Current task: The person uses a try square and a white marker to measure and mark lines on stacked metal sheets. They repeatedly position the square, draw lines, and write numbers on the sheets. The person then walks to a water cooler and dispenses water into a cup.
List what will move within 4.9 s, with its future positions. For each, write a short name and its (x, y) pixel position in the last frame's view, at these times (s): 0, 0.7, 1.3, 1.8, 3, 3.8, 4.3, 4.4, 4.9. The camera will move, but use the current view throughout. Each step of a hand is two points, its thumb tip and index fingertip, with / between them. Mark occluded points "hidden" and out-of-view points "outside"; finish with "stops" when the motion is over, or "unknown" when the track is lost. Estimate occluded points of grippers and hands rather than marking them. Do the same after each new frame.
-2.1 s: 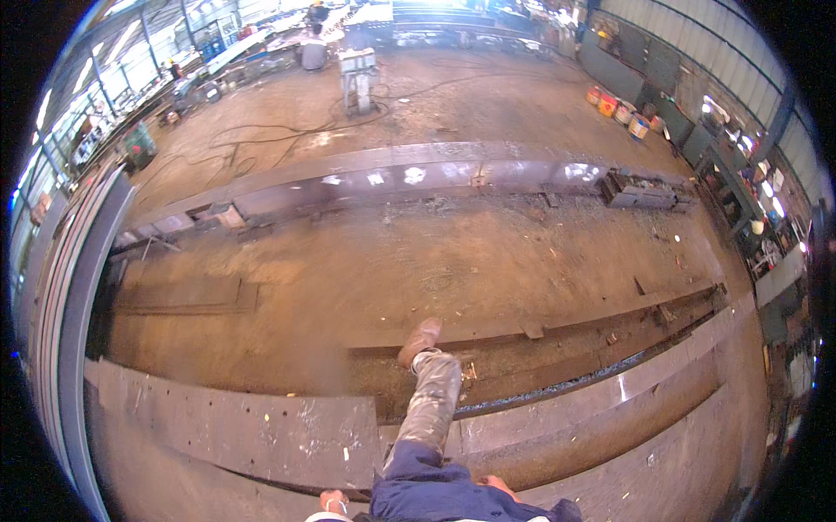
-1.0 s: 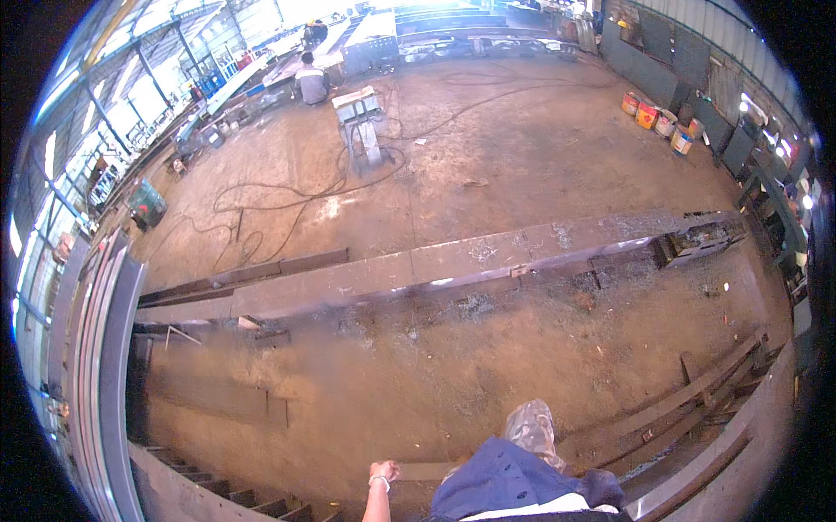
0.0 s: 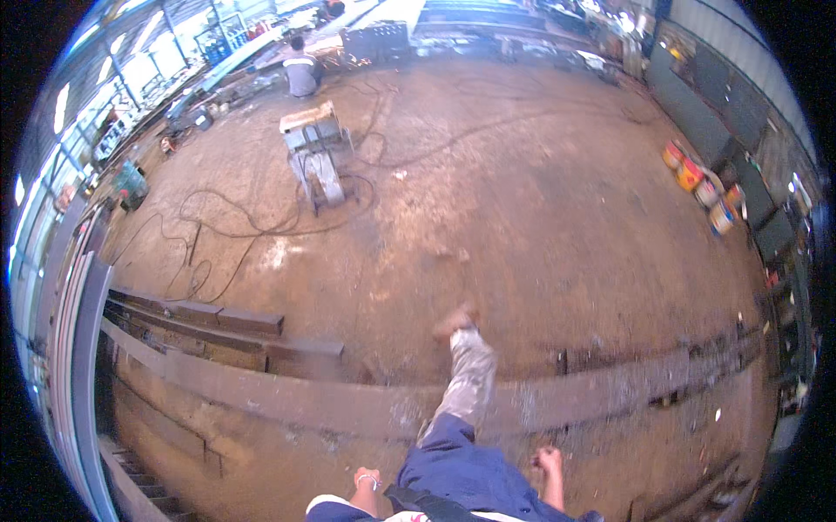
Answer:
left hand: (378, 478)/(373, 480) (509, 205)/(506, 213) (518, 218)/(514, 224) (537, 151)/(533, 155) (578, 93)/(578, 95) (602, 89)/(601, 92) (610, 72)/(609, 74) (615, 69)/(614, 70) (623, 78)/(622, 80)
right hand: (538, 451)/(536, 452) (606, 336)/(602, 342) (641, 240)/(639, 244) (617, 179)/(617, 182) (628, 122)/(628, 125) (649, 102)/(649, 104) (645, 101)/(644, 103) (648, 101)/(647, 102) (660, 95)/(659, 96)

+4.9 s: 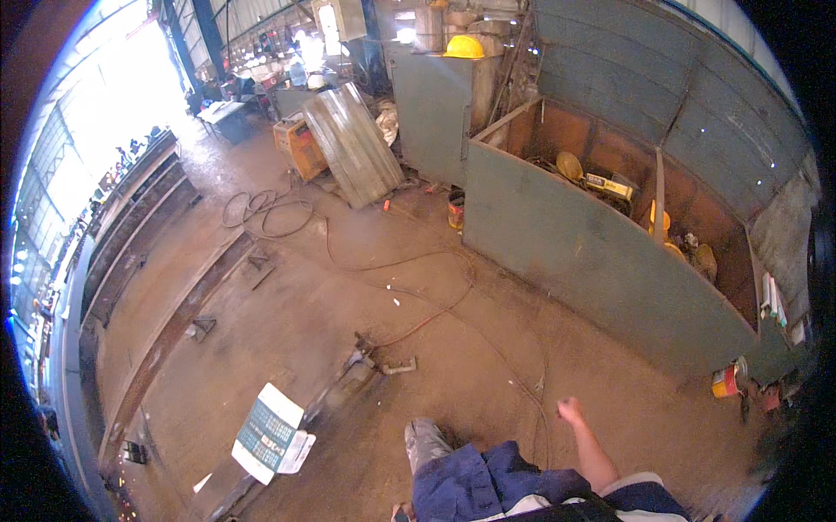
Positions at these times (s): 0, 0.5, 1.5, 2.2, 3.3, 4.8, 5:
left hand: (411, 496)/(411, 502) (359, 364)/(361, 373) (310, 273)/(315, 283) (241, 219)/(243, 225) (224, 169)/(225, 172) (295, 95)/(290, 94) (295, 94)/(291, 94)
right hand: (557, 403)/(556, 409) (485, 323)/(488, 327) (339, 169)/(342, 171) (313, 182)/(318, 185) (286, 156)/(287, 158) (290, 102)/(290, 104) (289, 103)/(288, 105)

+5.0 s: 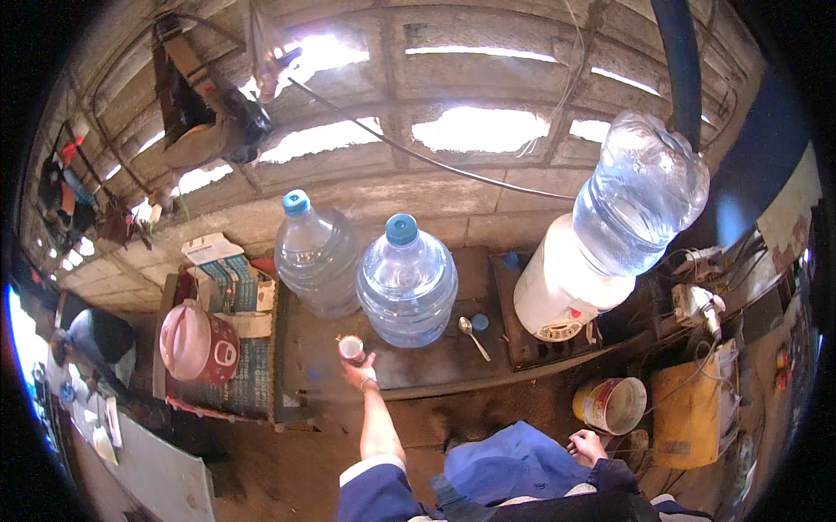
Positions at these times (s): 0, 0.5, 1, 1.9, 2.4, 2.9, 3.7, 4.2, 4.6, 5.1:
small white paper cup: (351, 350) (410, 347) (605, 362) (589, 320) (585, 321) (582, 321) (620, 336) (638, 361) (608, 321) (607, 320)
left hand: (374, 355)/(340, 357) (419, 348)/(402, 342) (571, 381)/(558, 349) (542, 346)/(546, 315) (543, 348)/(547, 314) (542, 347)/(546, 313) (583, 348)/(589, 318) (576, 350)/(577, 318) stops
right hand: (574, 437)/(571, 439) (556, 408)/(558, 404) (579, 375)/(584, 369) (550, 340)/(558, 323) (546, 340)/(553, 326) (543, 337)/(551, 323) (583, 348)/(591, 345) (625, 361)/(619, 364) (568, 335)/(574, 326) (568, 334)/(576, 325)

